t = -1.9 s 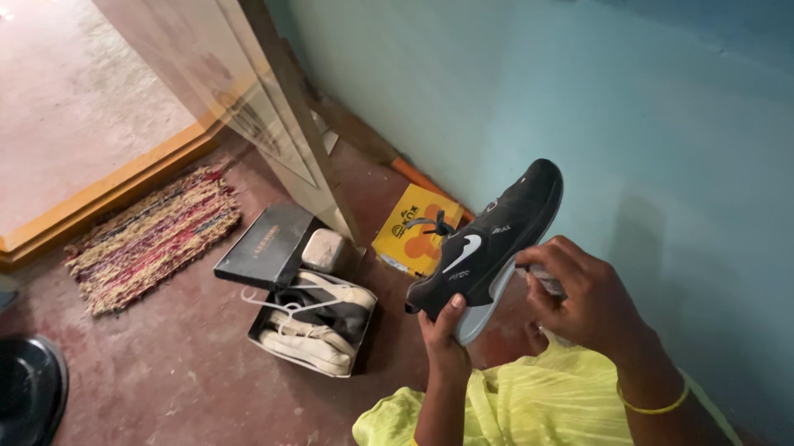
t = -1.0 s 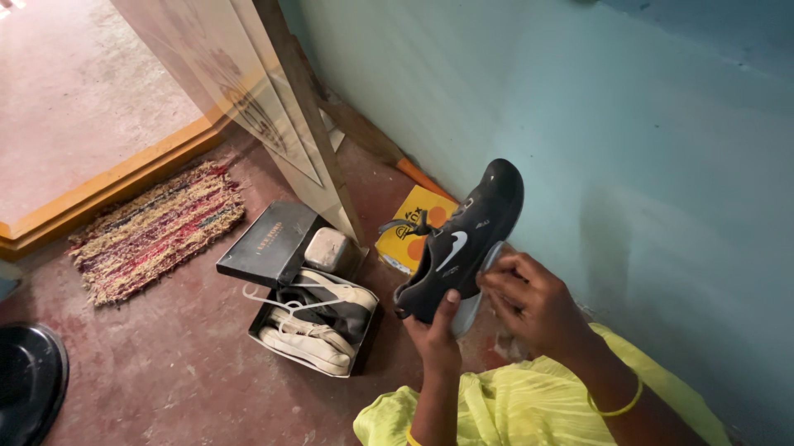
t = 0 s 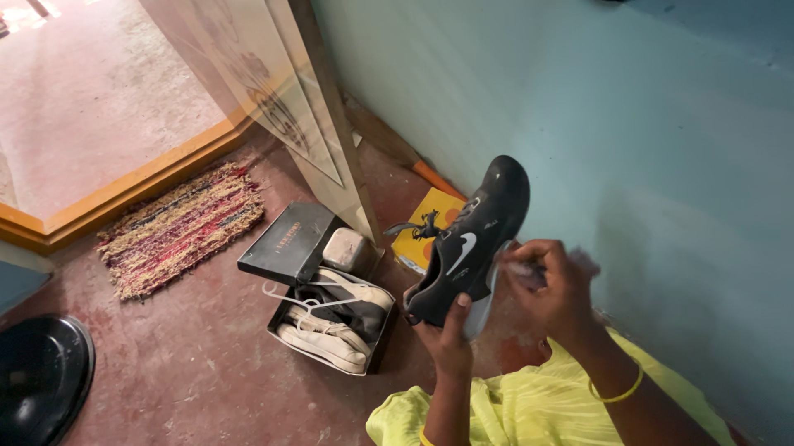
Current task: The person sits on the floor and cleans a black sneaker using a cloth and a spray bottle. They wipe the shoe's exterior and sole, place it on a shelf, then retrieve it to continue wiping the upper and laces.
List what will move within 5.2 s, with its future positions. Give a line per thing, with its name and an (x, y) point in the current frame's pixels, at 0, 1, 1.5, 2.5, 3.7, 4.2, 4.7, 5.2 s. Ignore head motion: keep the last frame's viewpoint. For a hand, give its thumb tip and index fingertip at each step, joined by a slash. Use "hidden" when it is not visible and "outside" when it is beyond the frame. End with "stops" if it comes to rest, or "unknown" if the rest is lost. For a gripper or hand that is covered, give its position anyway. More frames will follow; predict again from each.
black sneaker with white swoosh: (473, 245) (456, 250) (461, 248) (461, 249) (460, 255) (455, 247) (462, 249) (462, 246)
purple-grey cloth: (533, 271) (505, 294) (508, 273) (507, 279) (512, 297) (500, 303) (505, 295) (531, 270)
left hand: (462, 297)/(435, 281) (446, 298)/(436, 280) (452, 297)/(436, 279) (447, 300)/(433, 283) (451, 300)/(431, 286) (456, 299)/(422, 285) (461, 298)/(429, 288) (430, 299)/(435, 278)
right hand: (503, 268)/(522, 252) (479, 294)/(486, 271) (495, 268)/(501, 238) (488, 273)/(495, 246) (489, 285)/(485, 248) (479, 278)/(489, 250) (491, 268)/(504, 244) (541, 227)/(551, 218)

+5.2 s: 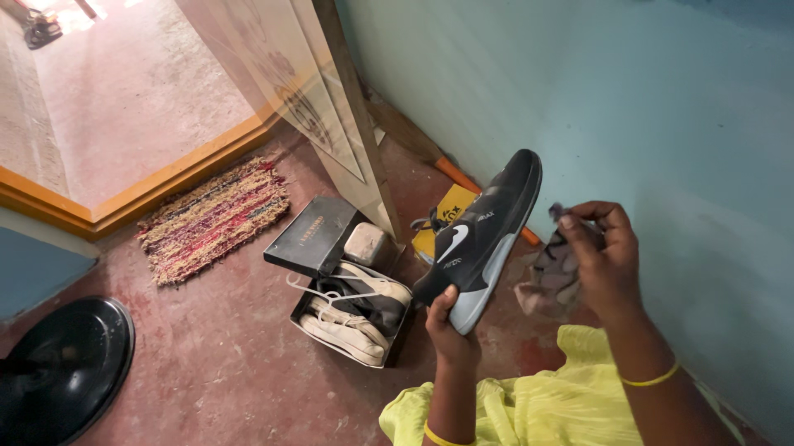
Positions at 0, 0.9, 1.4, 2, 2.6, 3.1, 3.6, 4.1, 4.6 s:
black sneaker with white swoosh: (483, 239) (475, 237) (486, 242) (493, 248) (463, 238) (478, 238) (466, 238) (475, 239) (469, 241)
purple-grey cloth: (555, 266) (558, 229) (528, 240) (518, 232) (435, 311) (474, 276) (436, 310) (458, 289) (448, 296)
left hand: (448, 292)/(454, 271) (439, 287)/(458, 269) (444, 292)/(467, 272) (450, 301)/(461, 275) (431, 291)/(445, 302) (446, 289)/(461, 280) (428, 292)/(448, 298) (436, 293)/(459, 280) (425, 295)/(450, 284)
right hand: (567, 221)/(578, 212) (582, 236)/(592, 211) (534, 259)/(543, 237) (531, 267)/(526, 245) (458, 358)/(444, 341) (493, 289)/(482, 273) (455, 358)/(437, 331) (480, 309)/(467, 286) (464, 323)/(461, 297)

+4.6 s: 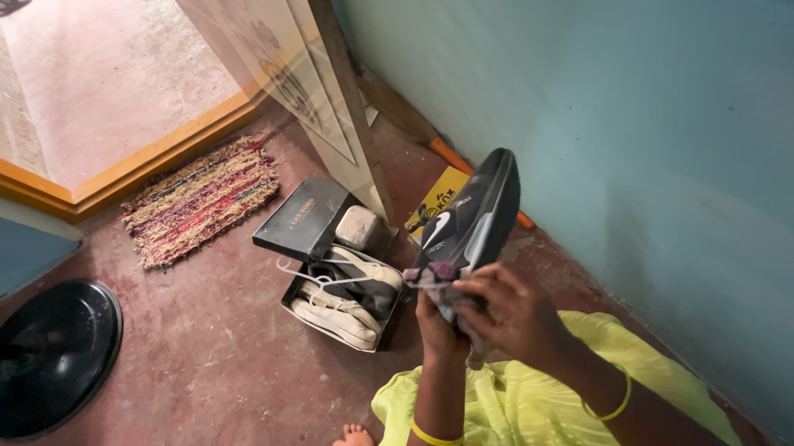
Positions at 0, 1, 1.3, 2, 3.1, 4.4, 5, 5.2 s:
black sneaker with white swoosh: (468, 227) (461, 232) (465, 230) (475, 241) (468, 247) (523, 242) (498, 238) (467, 231)
purple-grey cloth: (447, 285) (452, 265) (455, 270) (464, 280) (468, 242) (643, 172) (568, 183) (520, 209)
left hand: (423, 282)/(448, 271) (434, 271)/(452, 260) (435, 273)/(456, 263) (444, 280)/(458, 271) (442, 286)/(449, 274) (469, 288)/(502, 279) (463, 284)/(495, 275) (438, 278)/(469, 263)
right hand: (462, 312)/(460, 286) (457, 324)/(444, 267) (452, 320)/(442, 263) (485, 275)/(458, 257) (504, 243)/(477, 225) (725, 191)/(657, 160) (579, 203)/(581, 164) (522, 227)/(533, 190)

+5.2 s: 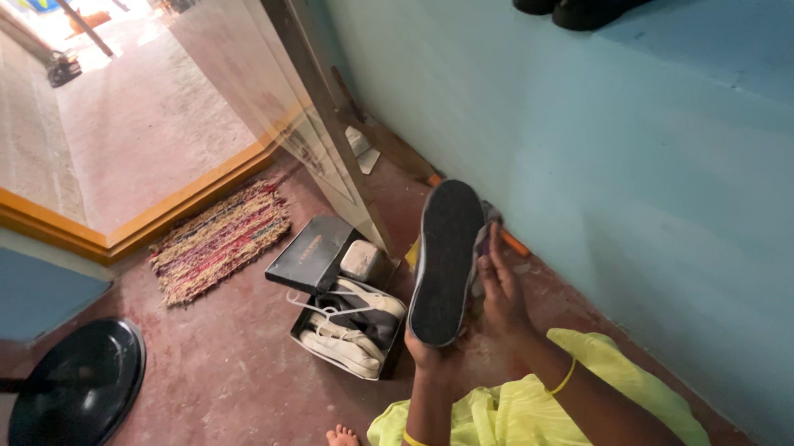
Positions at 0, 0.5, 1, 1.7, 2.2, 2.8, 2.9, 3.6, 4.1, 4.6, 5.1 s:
black sneaker with white swoosh: (444, 263) (417, 253) (393, 253) (387, 259) (420, 300) (414, 306) (402, 313) (367, 310) (385, 304) (439, 298) (481, 296)
purple-grey cloth: (484, 242) (449, 297) (443, 331) (407, 258) (443, 287) (436, 289) (412, 281) (425, 336) (466, 326) (483, 248) (526, 239)
left hand: (418, 308)/(446, 293) (394, 305)/(399, 289) (389, 292)/(396, 281) (399, 297)/(395, 292) (424, 291)/(414, 293) (410, 292)/(416, 297) (396, 293)/(406, 300) (300, 319)/(316, 308) (319, 318)/(327, 293) (354, 308)/(385, 286) (443, 334)/(438, 289)
right hand: (485, 258)/(496, 224) (448, 306)/(446, 271) (451, 315)/(447, 277) (410, 315)/(398, 274) (448, 331)/(430, 263) (443, 319)/(427, 285) (431, 315)/(414, 296) (460, 352)/(447, 353) (487, 277)/(467, 266) (530, 245)/(503, 247) (558, 226)/(545, 240)

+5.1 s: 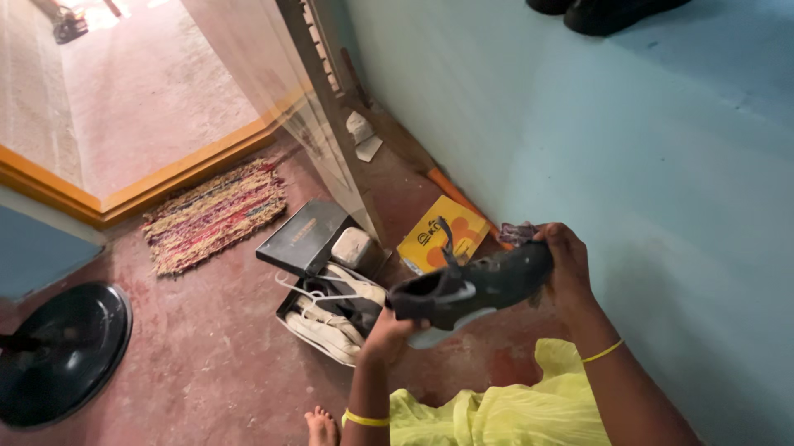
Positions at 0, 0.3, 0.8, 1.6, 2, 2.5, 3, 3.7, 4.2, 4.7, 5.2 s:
black sneaker with white swoosh: (469, 290) (478, 280) (468, 270) (458, 272) (465, 266) (462, 285) (463, 283) (456, 266) (445, 273) (443, 267) (437, 266)
purple-grey cloth: (520, 237) (528, 221) (477, 254) (524, 236) (447, 286) (481, 270) (487, 270) hidden hidden hidden (448, 367)
left hand: (428, 325)/(428, 280) (448, 327)/(436, 280) (441, 321)/(422, 276) (421, 328)/(421, 281) (419, 324)/(423, 303) (419, 322)/(421, 298) (417, 321)/(420, 302) (410, 314)/(419, 303) (407, 314)/(411, 302) (406, 307)/(415, 299) (400, 304)/(399, 292)
right hand: (552, 226)/(538, 239) (538, 233)/(539, 214) (479, 308)/(476, 281) (499, 266)/(511, 235) (444, 317)/(433, 301) (480, 273)/(473, 262) (459, 293)/(478, 284) (419, 343)/(415, 304) (480, 269)/(470, 259) (432, 316)/(426, 294) (438, 354)/(434, 326)

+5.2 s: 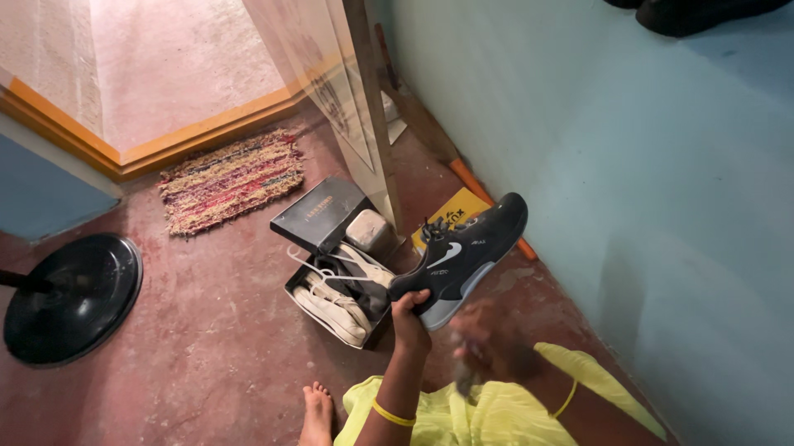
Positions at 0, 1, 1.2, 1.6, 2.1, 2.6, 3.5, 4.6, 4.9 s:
black sneaker with white swoosh: (460, 259) (456, 252) (482, 269) (503, 269) (507, 254) (511, 252) (472, 253) (536, 270) (579, 263)
purple-grey cloth: (468, 364) (471, 317) hidden hidden hidden hidden (495, 264) (572, 322) (590, 329)
left hand: (419, 294)/(418, 281) (441, 308)/(418, 269) (465, 307)/(444, 277) (487, 327)/(467, 287) (458, 297)/(427, 258) (439, 299)/(478, 289) (434, 285)/(435, 272) (456, 279)/(465, 261) (541, 314)/(528, 262)
right hand: (457, 350)/(457, 321) (493, 278)/(486, 264) (539, 239)/(531, 229) (532, 244)/(524, 227) (540, 244)/(544, 229) (554, 248)/(549, 224) (471, 300)/(464, 284) (593, 281)/(562, 252) (637, 266)/(594, 246)

